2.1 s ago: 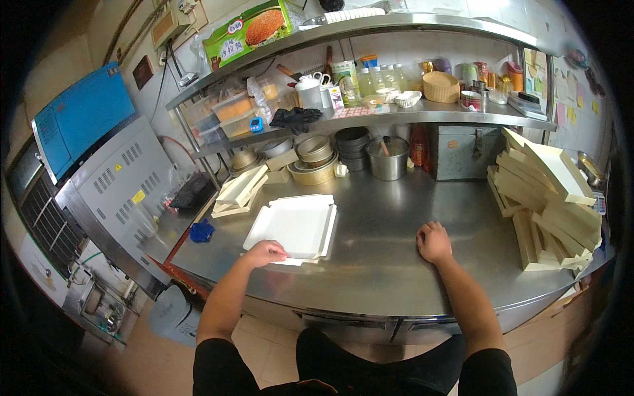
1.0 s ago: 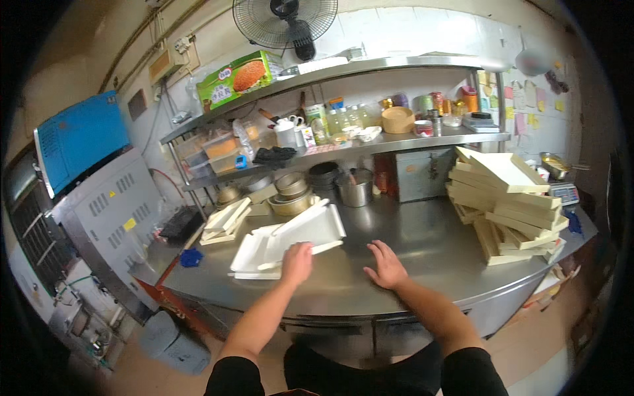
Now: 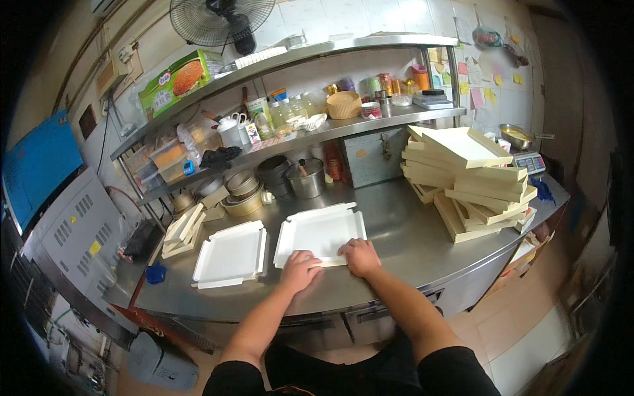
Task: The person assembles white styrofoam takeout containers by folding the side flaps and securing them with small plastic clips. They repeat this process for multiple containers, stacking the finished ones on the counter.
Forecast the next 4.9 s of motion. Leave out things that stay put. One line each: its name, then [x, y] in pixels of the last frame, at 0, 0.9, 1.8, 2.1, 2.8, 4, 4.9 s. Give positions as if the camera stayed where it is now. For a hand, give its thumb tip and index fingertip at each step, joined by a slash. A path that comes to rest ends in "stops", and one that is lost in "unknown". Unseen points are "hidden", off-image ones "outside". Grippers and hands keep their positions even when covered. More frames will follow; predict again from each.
white and cream folding takeout tray: [320, 236] [330, 228] [330, 222] [327, 223] [323, 227] [332, 225] [311, 223]
left hand: [320, 269]/[319, 263] [323, 252]/[321, 253] [320, 258]/[318, 252] [323, 263]/[323, 254] [325, 267]/[322, 257] [309, 260]/[312, 254] [314, 253]/[305, 250]
right hand: [345, 256]/[341, 255] [341, 252]/[338, 246] [329, 257]/[327, 253] [329, 263]/[327, 258] [332, 267]/[331, 259] [343, 251]/[344, 249] [331, 255]/[327, 247]

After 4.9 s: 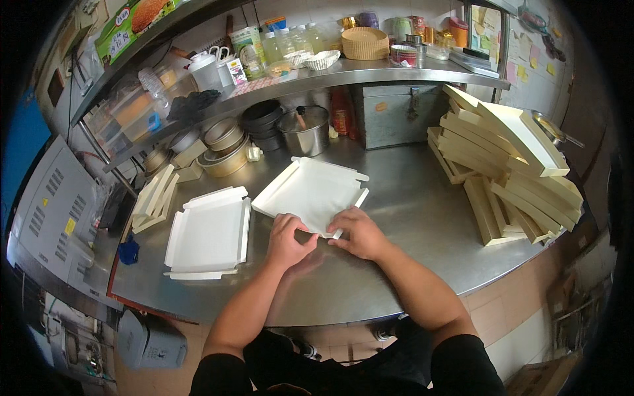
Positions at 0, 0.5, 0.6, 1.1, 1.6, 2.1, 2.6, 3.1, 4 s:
white and cream folding takeout tray: [311, 196] [332, 202] [337, 202] [339, 205] [314, 211] [316, 212] [316, 211] [318, 212] [328, 209]
left hand: [313, 236]/[302, 231] [325, 254]/[318, 239] [329, 255]/[322, 237] [318, 256]/[317, 252] [323, 267]/[314, 254] [323, 270]/[315, 257] [322, 270]/[320, 255] [323, 274]/[320, 262] [311, 259]/[304, 231]
right hand: [335, 241]/[331, 231] [333, 238]/[332, 234] [331, 241]/[330, 236] [348, 241]/[351, 233] [332, 272]/[329, 258] [333, 273]/[336, 259] [330, 271]/[328, 255] [332, 271]/[330, 256] [344, 240]/[345, 218]

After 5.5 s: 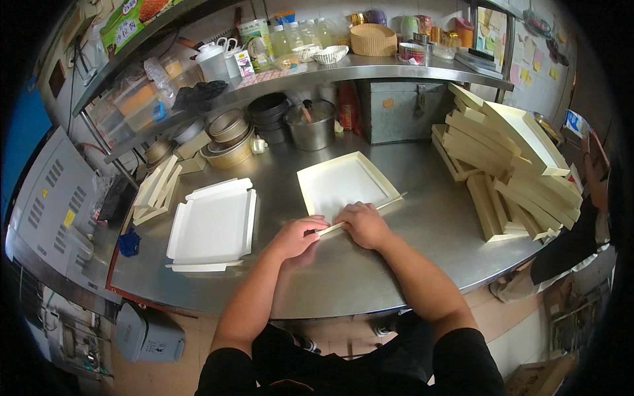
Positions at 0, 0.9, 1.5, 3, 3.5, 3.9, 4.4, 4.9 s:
white and cream folding takeout tray: [347, 191] [338, 198] [336, 197] [319, 212] [319, 213] [320, 213] [331, 199] [330, 213]
left hand: [317, 236]/[326, 227] [314, 249]/[319, 238] [324, 246]/[322, 239] [318, 267]/[322, 249] [327, 265]/[326, 253] [327, 269]/[321, 262] [311, 244]/[315, 236] [286, 225]/[292, 223]
right hand: [340, 229]/[338, 225] [335, 244]/[333, 240] [337, 246]/[334, 240] [337, 259]/[333, 253] [337, 263]/[334, 254] [337, 265]/[331, 255] [343, 234]/[349, 228] [340, 259]/[332, 238]

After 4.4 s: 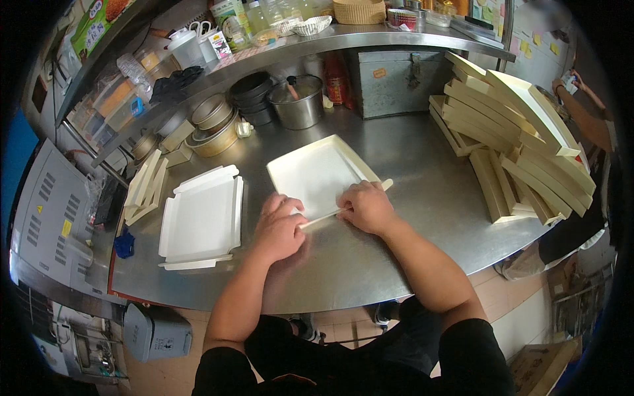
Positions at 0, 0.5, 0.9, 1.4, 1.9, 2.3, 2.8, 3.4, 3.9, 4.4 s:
white and cream folding takeout tray: [323, 181] [322, 196] [339, 177] [331, 182] [331, 187] [323, 190] [320, 194] [323, 193] [324, 194] [333, 186]
left hand: [303, 231]/[307, 222] [276, 212]/[283, 209] [315, 224]/[309, 218] [314, 235]/[315, 215] [317, 246]/[310, 239] [317, 254]/[310, 243] [320, 258]/[315, 237] [316, 256]/[310, 248] [313, 254]/[310, 250] [327, 252]/[320, 240]
right hand: [338, 218]/[344, 211] [335, 246]/[326, 224] [336, 222]/[335, 204] [330, 237]/[327, 216] [332, 248]/[326, 227] [333, 254]/[327, 240] [335, 256]/[327, 243] [334, 257]/[326, 241] [332, 257]/[325, 250] [335, 242]/[331, 237]

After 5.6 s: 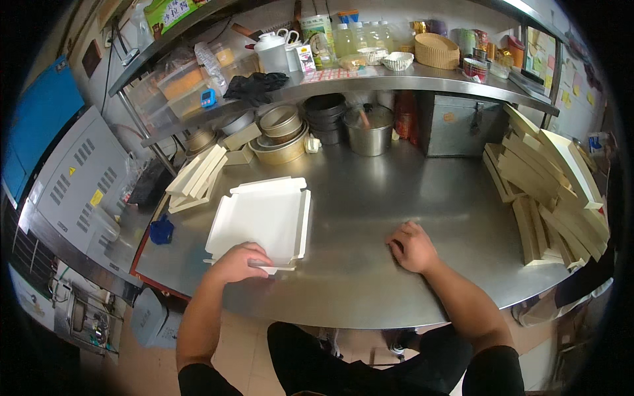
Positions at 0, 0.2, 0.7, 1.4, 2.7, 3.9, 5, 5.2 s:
white and cream folding takeout tray: [258, 224] [256, 222] [375, 209] [392, 195] [375, 213] [380, 209] [384, 201] [386, 202]
left hand: [261, 274]/[266, 259] [258, 266]/[260, 259] [399, 230]/[402, 218] [367, 236]/[363, 233] [377, 269]/[378, 256] [377, 266]/[379, 257] [375, 241]/[362, 233] [377, 243]/[364, 234]
right hand: [394, 245]/[391, 243] [393, 243]/[391, 241] [404, 231]/[404, 215] [406, 231]/[403, 226] [390, 262]/[389, 253] [399, 252]/[399, 244] [400, 245]/[399, 238] [402, 248]/[401, 239]

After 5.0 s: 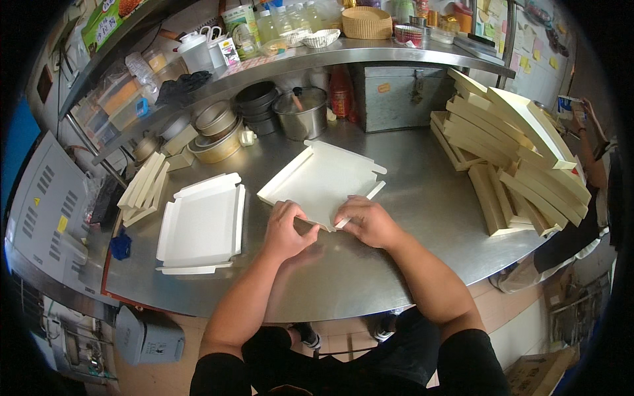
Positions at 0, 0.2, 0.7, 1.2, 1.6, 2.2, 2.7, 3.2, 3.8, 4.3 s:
white and cream folding takeout tray: [322, 185] [324, 186] [330, 186] [347, 194] [335, 197] [329, 201] [325, 203] [322, 204] [346, 194] [330, 206]
left hand: [316, 228]/[301, 220] [319, 230]/[302, 221] [322, 233]/[310, 228] [327, 250]/[323, 233] [324, 248]/[319, 241] [315, 256]/[308, 239] [311, 255]/[293, 233] [326, 264]/[326, 258] [303, 240]/[310, 231] [307, 249]/[298, 215]
right hand: [342, 229]/[338, 221] [344, 231]/[342, 223] [340, 229]/[340, 224] [332, 243]/[330, 240] [331, 240]/[332, 236] [337, 260]/[334, 253] [342, 257]/[340, 250] [338, 257]/[337, 249] [349, 235]/[354, 229] [349, 227]/[350, 209]

